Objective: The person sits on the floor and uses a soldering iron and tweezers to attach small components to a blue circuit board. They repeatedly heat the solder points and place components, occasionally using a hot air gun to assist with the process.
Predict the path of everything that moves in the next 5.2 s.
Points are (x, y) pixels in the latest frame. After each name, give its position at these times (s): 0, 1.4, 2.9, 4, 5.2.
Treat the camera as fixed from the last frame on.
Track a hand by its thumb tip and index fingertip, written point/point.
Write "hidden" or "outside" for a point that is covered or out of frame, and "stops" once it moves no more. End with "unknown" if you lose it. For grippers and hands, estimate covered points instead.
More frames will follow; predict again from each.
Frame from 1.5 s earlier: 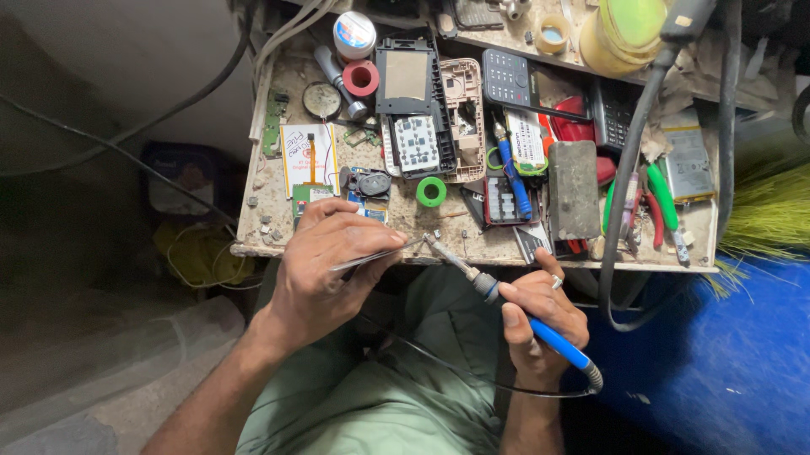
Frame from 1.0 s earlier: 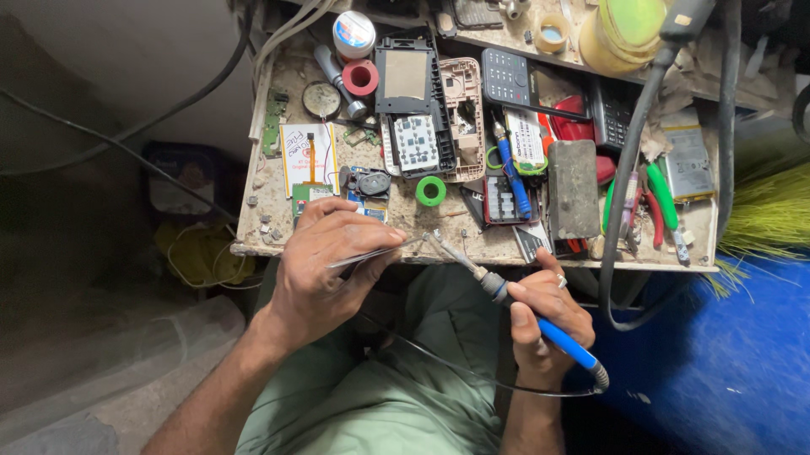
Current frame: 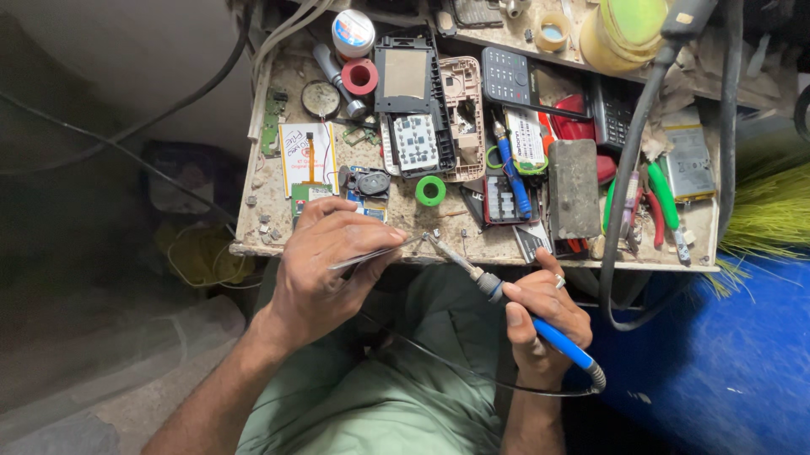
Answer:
blue-handled soldering iron: (518, 307) (520, 307) (546, 306) (544, 302) (543, 300)
metal tweezers: hidden (373, 257) (389, 247) (227, 106) (257, 89)
tiny silver component: hidden (426, 236) (434, 233) (312, 97) (315, 88)
right hand: (509, 304)/(509, 287) (513, 303)/(512, 288) (543, 300)/(541, 282) (540, 298)/(536, 278) (538, 298)/(536, 277)

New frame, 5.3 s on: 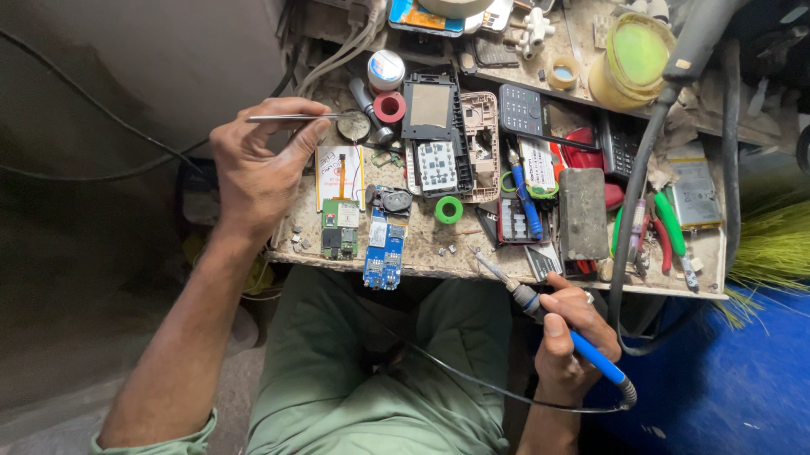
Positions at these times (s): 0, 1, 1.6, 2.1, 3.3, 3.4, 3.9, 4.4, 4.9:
blue-handled soldering iron: (554, 321) (540, 322) (519, 313) (513, 311) (542, 331) (543, 331) (553, 320) stops
metal tweezers: (299, 116) (410, 277) (411, 277) (411, 278) (411, 273) (407, 272) (303, 195) (296, 118) (297, 117)
tiny silver component: (353, 116) (456, 251) (455, 252) (455, 251) (452, 252) (453, 252) (402, 186) (350, 119) (351, 119)
left hand: (327, 123)/(324, 109) (430, 272)/(425, 258) (431, 274)/(428, 258) (431, 273)/(427, 259) (429, 272)/(426, 257) (428, 272)/(424, 257) (350, 192)/(335, 175) (328, 125)/(319, 109) (330, 125)/(323, 108)
right hand: (550, 319)/(548, 298) (532, 309)/(535, 291) (507, 306)/(517, 286) (498, 302)/(509, 285) (539, 320)/(537, 305) (541, 319)/(538, 305) (553, 317)/(550, 298) stops

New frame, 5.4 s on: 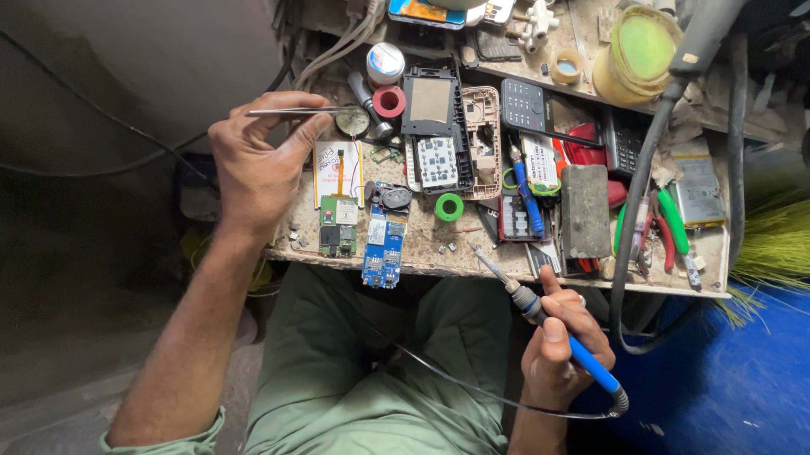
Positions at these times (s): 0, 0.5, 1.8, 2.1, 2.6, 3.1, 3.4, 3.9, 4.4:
metal tweezers: (297, 111) (299, 114) (298, 111) (298, 111) (279, 138) (405, 274) stops
tiny silver component: (353, 111) (354, 114) (354, 113) (355, 114) (356, 130) (451, 250) stops
left hand: (328, 119)/(322, 101) (327, 120)/(323, 103) (327, 120)/(321, 101) (329, 120)/(323, 103) (319, 147)/(312, 129) (427, 270)/(423, 254) stops
right hand: (550, 323)/(549, 301) (553, 324)/(551, 301) (552, 321)/(550, 301) (553, 322)/(551, 301) (559, 322)/(554, 301) (546, 319)/(544, 302) (542, 317)/(538, 299) stops

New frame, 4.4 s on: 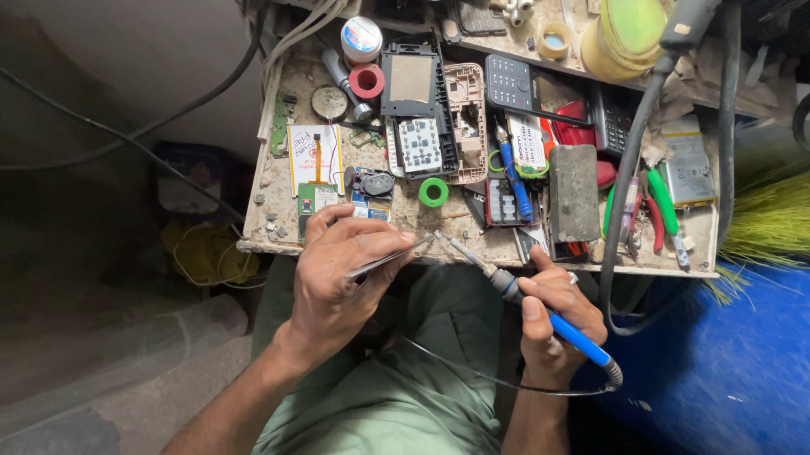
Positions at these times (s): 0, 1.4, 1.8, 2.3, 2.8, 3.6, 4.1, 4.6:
right hand: (530, 299)/(526, 280) (518, 301)/(517, 286) stops

